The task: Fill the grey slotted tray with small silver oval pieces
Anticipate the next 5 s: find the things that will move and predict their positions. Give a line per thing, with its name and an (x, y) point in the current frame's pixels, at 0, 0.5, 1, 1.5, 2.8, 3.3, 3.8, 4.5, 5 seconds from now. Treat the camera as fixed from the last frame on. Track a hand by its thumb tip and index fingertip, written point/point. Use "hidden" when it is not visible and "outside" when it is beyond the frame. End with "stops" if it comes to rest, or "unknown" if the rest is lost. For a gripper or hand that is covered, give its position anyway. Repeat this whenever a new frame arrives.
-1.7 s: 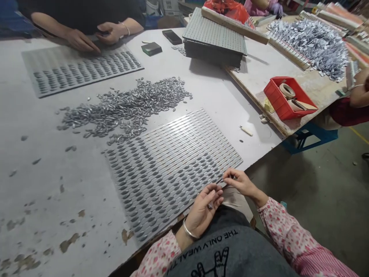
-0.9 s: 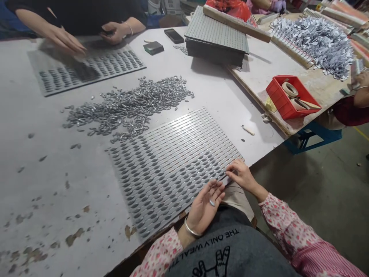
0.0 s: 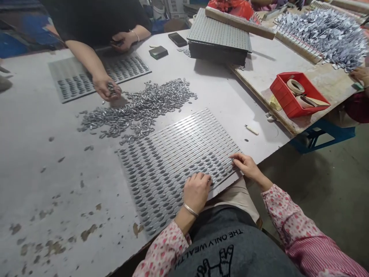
handful of small silver oval pieces: hidden hidden hidden hidden (136, 123) hidden hidden (200, 210) (189, 204)
left hand: (211, 181)/(211, 181) (210, 181)/(209, 182) (199, 186)/(201, 182) (131, 201)/(131, 196) (149, 122)/(135, 122) unknown
right hand: (234, 160)/(230, 158) (229, 167)/(227, 167) (232, 157)/(231, 158) (237, 149)/(236, 145) (218, 175)/(217, 171) (217, 173)/(215, 171) (215, 171)/(214, 169) (201, 200)/(198, 199) (216, 179)/(215, 179)

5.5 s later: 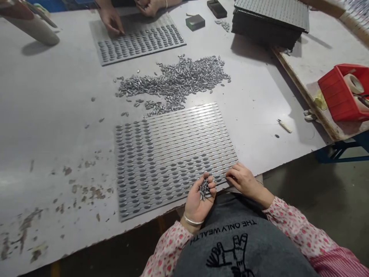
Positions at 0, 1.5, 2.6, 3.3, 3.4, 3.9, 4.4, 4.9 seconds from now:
handful of small silver oval pieces: (205, 189) (215, 195) (217, 194) (219, 192) (218, 194) (216, 199) (218, 199) (216, 195)
left hand: (204, 178)/(206, 175) (222, 183)/(222, 182) (220, 183)/(223, 181) (220, 183)/(223, 178) (219, 183)/(222, 176) (219, 188)/(221, 188) (221, 188)/(223, 188) (219, 184)/(219, 184)
right hand: (227, 177)/(227, 179) (232, 176)/(233, 178) (242, 170)/(240, 168) (232, 180)/(230, 177) (226, 185)/(223, 180) (226, 174)/(226, 175) (221, 170)/(220, 172) (221, 179)/(220, 178)

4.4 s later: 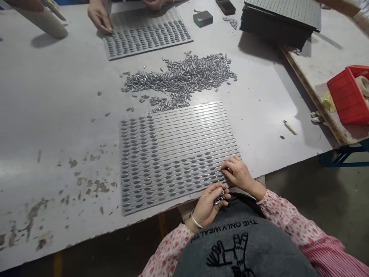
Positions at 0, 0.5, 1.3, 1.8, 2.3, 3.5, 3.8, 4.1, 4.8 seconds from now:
left hand: (223, 188)/(225, 187) (221, 183)/(221, 184) (220, 182)/(224, 185) (217, 181)/(222, 176) (220, 182)/(225, 180) (221, 182)/(226, 180) (221, 182)/(227, 178) (219, 181)/(225, 176) (223, 182)/(227, 179)
right hand: (223, 170)/(222, 171) (223, 178)/(222, 178) (227, 173)/(230, 174) (223, 186)/(222, 184) (233, 174)/(232, 176) (225, 187)/(223, 185) (226, 188)/(222, 186) (226, 188)/(221, 186) (240, 169)/(240, 168)

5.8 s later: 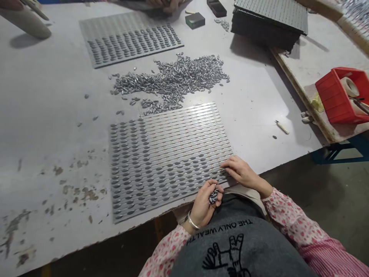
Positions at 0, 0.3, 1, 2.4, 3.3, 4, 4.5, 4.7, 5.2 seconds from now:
right hand: (227, 169)/(223, 167) (223, 171)/(223, 171) (227, 171)/(226, 171) (233, 165)/(234, 164) (220, 186)/(218, 183) (216, 166)/(219, 168) (219, 185)/(217, 182) (224, 168)/(221, 168) (220, 165)/(221, 167)

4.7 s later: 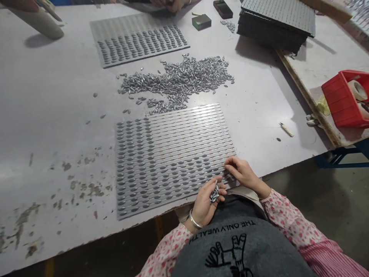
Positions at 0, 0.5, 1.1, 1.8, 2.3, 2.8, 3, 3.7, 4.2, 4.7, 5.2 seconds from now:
left hand: (217, 182)/(221, 178) (219, 184)/(220, 181) (219, 182)/(221, 179) (221, 184)/(220, 178) (219, 184)/(222, 180) (219, 185)/(223, 182) (220, 185)/(223, 183) (213, 182)/(214, 175) (216, 182)/(218, 182) (214, 180)/(218, 178) (217, 182)/(221, 181)
right hand: (226, 169)/(223, 168) (223, 166)/(224, 167) (232, 165)/(231, 165) (224, 179)/(224, 179) (238, 162)/(235, 161) (238, 163)/(235, 164) (238, 163)/(237, 164) (219, 174)/(220, 176) (218, 163)/(221, 165) (222, 169)/(221, 171) (224, 160)/(225, 162)

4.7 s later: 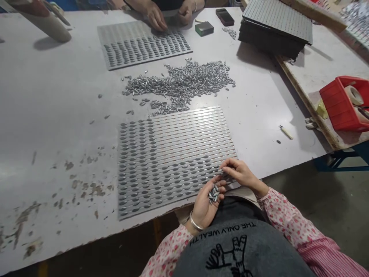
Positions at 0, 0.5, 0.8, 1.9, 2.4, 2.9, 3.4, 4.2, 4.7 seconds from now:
left hand: (215, 181)/(219, 179) (217, 184)/(221, 183) (219, 185)/(221, 182) (221, 185)/(222, 182) (218, 184)/(218, 183) (217, 181)/(219, 178) (221, 185)/(221, 181) stops
right hand: (223, 171)/(222, 172) (224, 162)/(225, 164) (223, 164)/(223, 163) (225, 162)/(226, 163) (215, 166)/(216, 166) (226, 172)/(224, 172) (228, 162)/(228, 163) (236, 160)/(235, 160) (235, 160)/(237, 161)

